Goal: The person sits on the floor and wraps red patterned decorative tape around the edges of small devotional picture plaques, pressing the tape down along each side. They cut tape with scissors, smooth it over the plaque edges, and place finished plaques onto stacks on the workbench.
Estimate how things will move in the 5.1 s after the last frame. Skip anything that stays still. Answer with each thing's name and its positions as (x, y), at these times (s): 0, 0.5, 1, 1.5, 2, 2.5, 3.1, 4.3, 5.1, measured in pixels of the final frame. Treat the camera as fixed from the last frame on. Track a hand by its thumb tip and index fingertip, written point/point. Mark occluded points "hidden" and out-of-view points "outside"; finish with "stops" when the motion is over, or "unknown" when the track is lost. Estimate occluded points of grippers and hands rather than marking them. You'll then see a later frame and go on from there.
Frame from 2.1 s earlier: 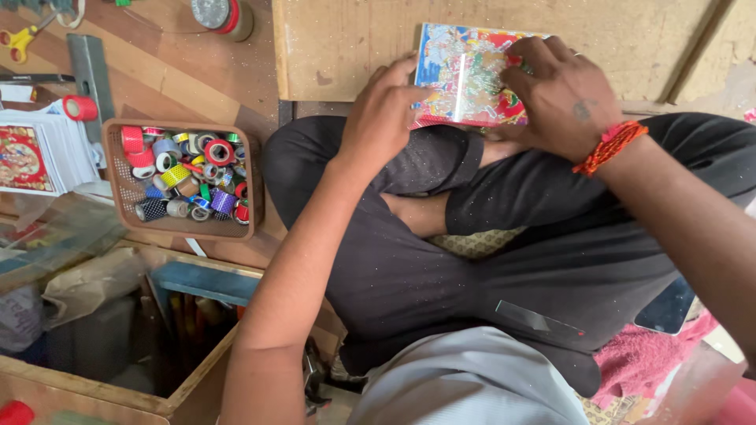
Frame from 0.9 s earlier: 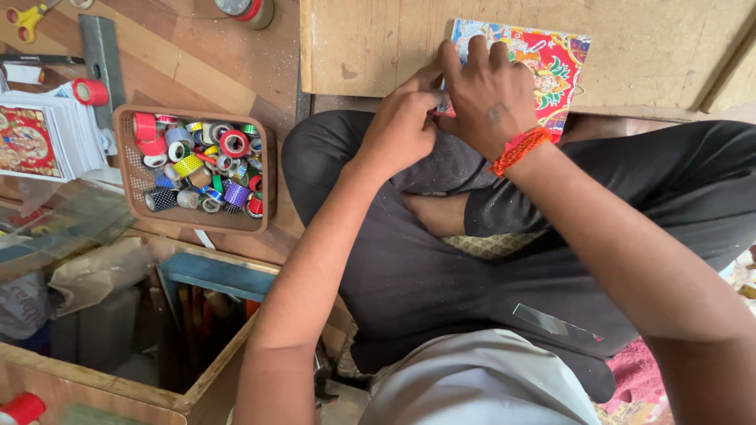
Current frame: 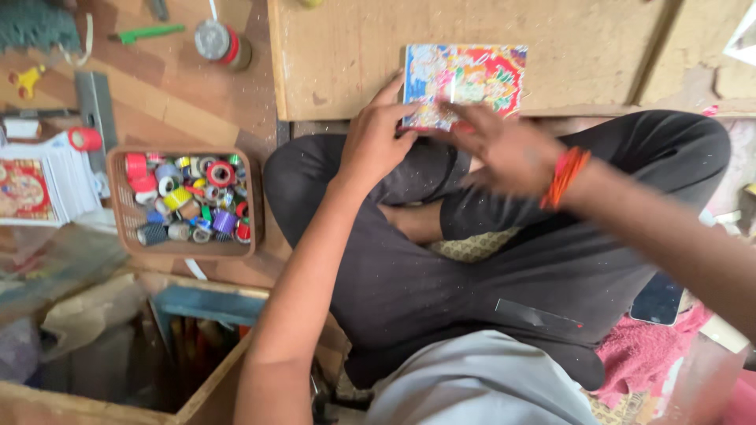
colorful devotional picture plaque: (464, 87) (476, 104) (471, 144) (439, 169) (432, 171) (470, 178) (485, 181) (479, 193) (513, 224)
red polka-dot tape roll: hidden hidden (460, 108) (424, 131) (364, 142) (392, 135) (388, 133) (360, 138) (400, 154)
left hand: (414, 130)/(419, 102) (433, 153)/(428, 133) (430, 111)/(421, 98) (417, 130)/(415, 134) (375, 145)/(371, 119) (452, 173)/(386, 101) (440, 165)/(379, 103) (416, 177)/(354, 100) (441, 205)/(396, 107)
right hand: (471, 183)/(432, 128) (482, 111)/(482, 102) (481, 163)/(491, 144) (457, 187)/(456, 163) (454, 185)/(453, 163) (474, 197)/(496, 129) (437, 163)/(428, 137) (542, 226)/(533, 200) (597, 274)/(646, 284)

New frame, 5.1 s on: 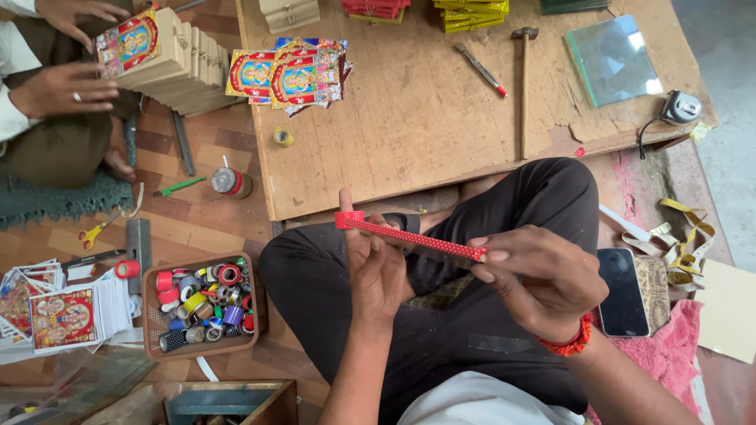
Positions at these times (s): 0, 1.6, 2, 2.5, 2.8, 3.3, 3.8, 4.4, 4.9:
colorful devotional picture plaque: (428, 246) (417, 212) (426, 206) (430, 213) (420, 210) (425, 207) (428, 203) (428, 204) (430, 210)
red polka-dot tape roll: (348, 220) (384, 183) (394, 177) (404, 180) (339, 169) (350, 177) (355, 176) (361, 172) (362, 174)
left hand: (376, 244)/(346, 193) (413, 208)/(385, 153) (424, 205)/(394, 146) (435, 209)/(405, 150) (358, 173)/(340, 144) (382, 176)/(347, 154) (388, 174)/(349, 149) (390, 170)/(355, 144) (381, 176)/(359, 146)
right hand: (480, 261)/(500, 253) (618, 416)/outside (423, 228)/(426, 207) (428, 223)/(426, 207) (438, 218)/(438, 204) (442, 218)/(442, 201) (455, 203)/(458, 187) (460, 185)/(443, 152) (412, 188)/(423, 158)

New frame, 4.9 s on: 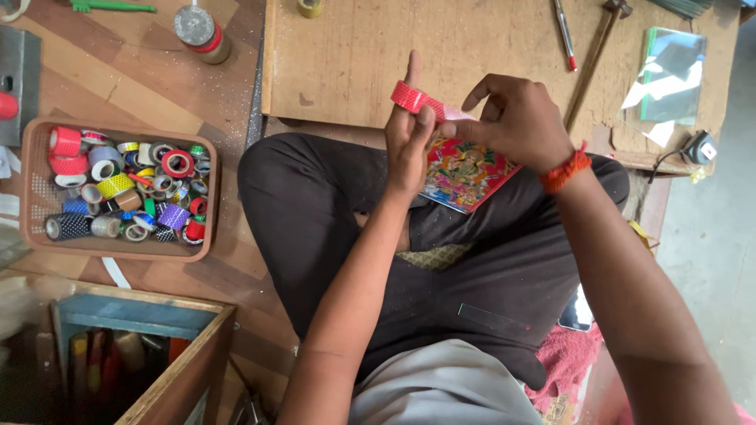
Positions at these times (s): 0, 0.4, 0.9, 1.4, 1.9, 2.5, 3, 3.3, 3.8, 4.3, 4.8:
colorful devotional picture plaque: (467, 168) (469, 182) (465, 188) (466, 191) (465, 176) (466, 173) (473, 175) (472, 175) (472, 174) (469, 174) (460, 173)
red polka-dot tape roll: (408, 97) (410, 109) (408, 113) (400, 122) (389, 128) (397, 127) (398, 128) (396, 128) (395, 127) (392, 126) (387, 131)
narrow clear glass strip: (494, 320) (494, 320) (494, 320) (491, 322) (553, 225) (536, 155) (568, 157) (553, 159) (539, 204) (486, 319) (486, 319)
left hand: (436, 110)/(411, 59) (462, 125)/(415, 74) (457, 133)/(416, 79) (462, 151)/(395, 86) (445, 145)/(385, 86) (450, 143)/(394, 85) (451, 144)/(399, 87) (451, 145)/(396, 87) (449, 144)/(395, 88) (448, 142)/(389, 86) (443, 141)/(384, 91)
right hand: (453, 136)/(475, 105) (476, 171)/(508, 120) (496, 194)/(488, 166) (502, 334)/(499, 308) (539, 226)/(551, 223) (499, 155)/(516, 156) (523, 160)/(540, 161) (513, 164)/(529, 166) (523, 218)/(528, 215) (495, 213)/(504, 181) (479, 184)/(477, 165)

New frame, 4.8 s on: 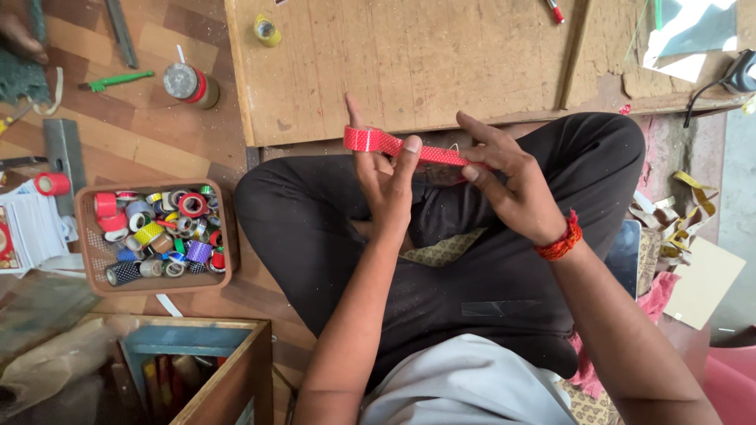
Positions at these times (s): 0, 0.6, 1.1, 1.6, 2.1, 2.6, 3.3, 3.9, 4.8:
red polka-dot tape roll: (359, 139) (365, 145) (373, 149) (379, 146) (380, 146) (369, 145) (374, 150) stops
left hand: (416, 138)/(350, 101) (418, 142)/(355, 107) (427, 161)/(361, 113) (432, 159)/(367, 109) (433, 155)/(371, 111) (424, 159)/(361, 111) (426, 162)/(365, 112) (434, 164)/(371, 114) (431, 163)/(371, 111)
right hand: (465, 173)/(459, 154) (446, 173)/(445, 147) (449, 169)/(422, 144) (452, 168)/(461, 148) (466, 158)/(475, 145) (455, 161)/(464, 142) (455, 172)/(465, 151) (461, 172)/(474, 163) (462, 177)/(464, 159)

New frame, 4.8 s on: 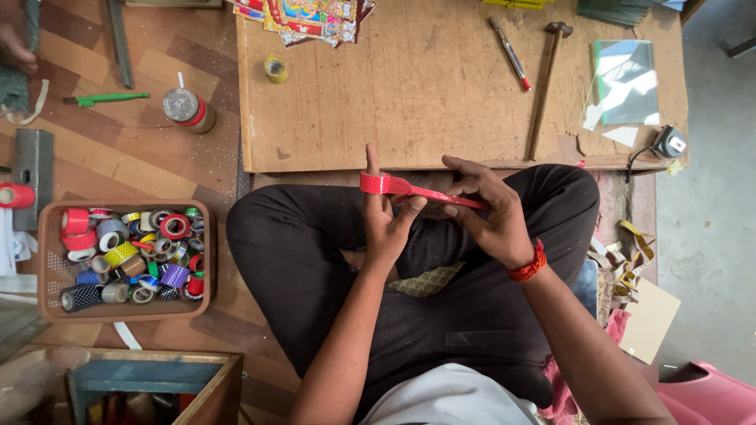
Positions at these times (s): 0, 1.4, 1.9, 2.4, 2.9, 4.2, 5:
colorful devotional picture plaque: (439, 204) (421, 184) (423, 186) (424, 187) (424, 187) (436, 195) (425, 200)
red polka-dot tape roll: (373, 183) (345, 143) (346, 143) (344, 143) (348, 143) (346, 160) (345, 176)
left hand: (422, 197)/(367, 148) (377, 147)/(344, 115) (378, 149)/(346, 118) (376, 147)/(343, 119) (376, 147)/(346, 117) (382, 160)/(339, 134) (380, 185)/(335, 155)
right hand: (448, 212)/(451, 195) (459, 194)/(472, 193) (460, 197)/(470, 195) (456, 204)/(472, 194) (485, 167)/(480, 169) (403, 197)/(391, 162) (386, 190)/(382, 168)

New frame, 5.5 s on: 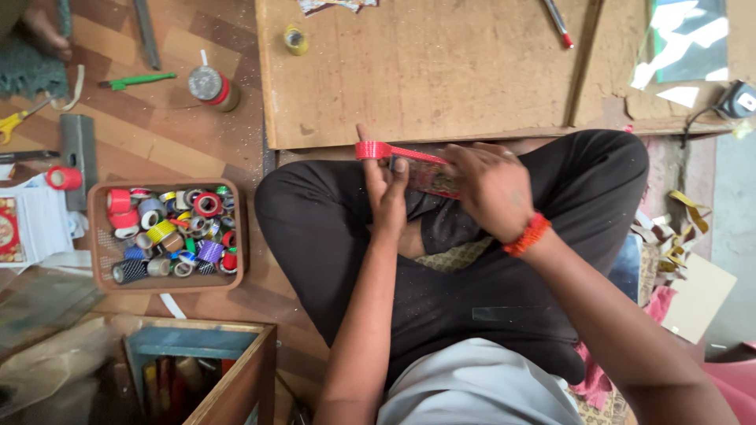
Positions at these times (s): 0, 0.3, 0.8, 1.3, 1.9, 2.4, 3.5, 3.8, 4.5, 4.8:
colorful devotional picture plaque: (437, 176) (450, 175) (468, 168) (454, 165) (461, 167) (456, 174) (453, 182) (455, 180) (448, 191) (446, 192)
red polka-dot tape roll: (369, 150) (371, 140) (462, 122) (385, 105) (392, 114) (388, 120) (379, 128) (381, 126) (385, 139) (390, 140)
narrow clear glass strip: (506, 314) (506, 314) (506, 314) (506, 314) (506, 314) (506, 314) (506, 314) (505, 315) (450, 100) (444, 107)
left hand: (403, 161)/(361, 129) (409, 152)/(364, 113) (477, 151)/(464, 105) (428, 118)/(389, 75) (432, 126)/(391, 79) (425, 135)/(393, 93) (414, 129)/(372, 99) (424, 126)/(379, 94) (444, 167)/(377, 109) (445, 170)/(382, 111)
right hand: (447, 170)/(448, 153) (503, 178)/(510, 171) (467, 179)/(469, 157) (472, 176)/(474, 155) (510, 146)/(502, 142) (473, 165)/(469, 125) (520, 218)/(513, 174) (530, 319)/(515, 282) (430, 139)/(448, 119) (429, 141)/(444, 124)

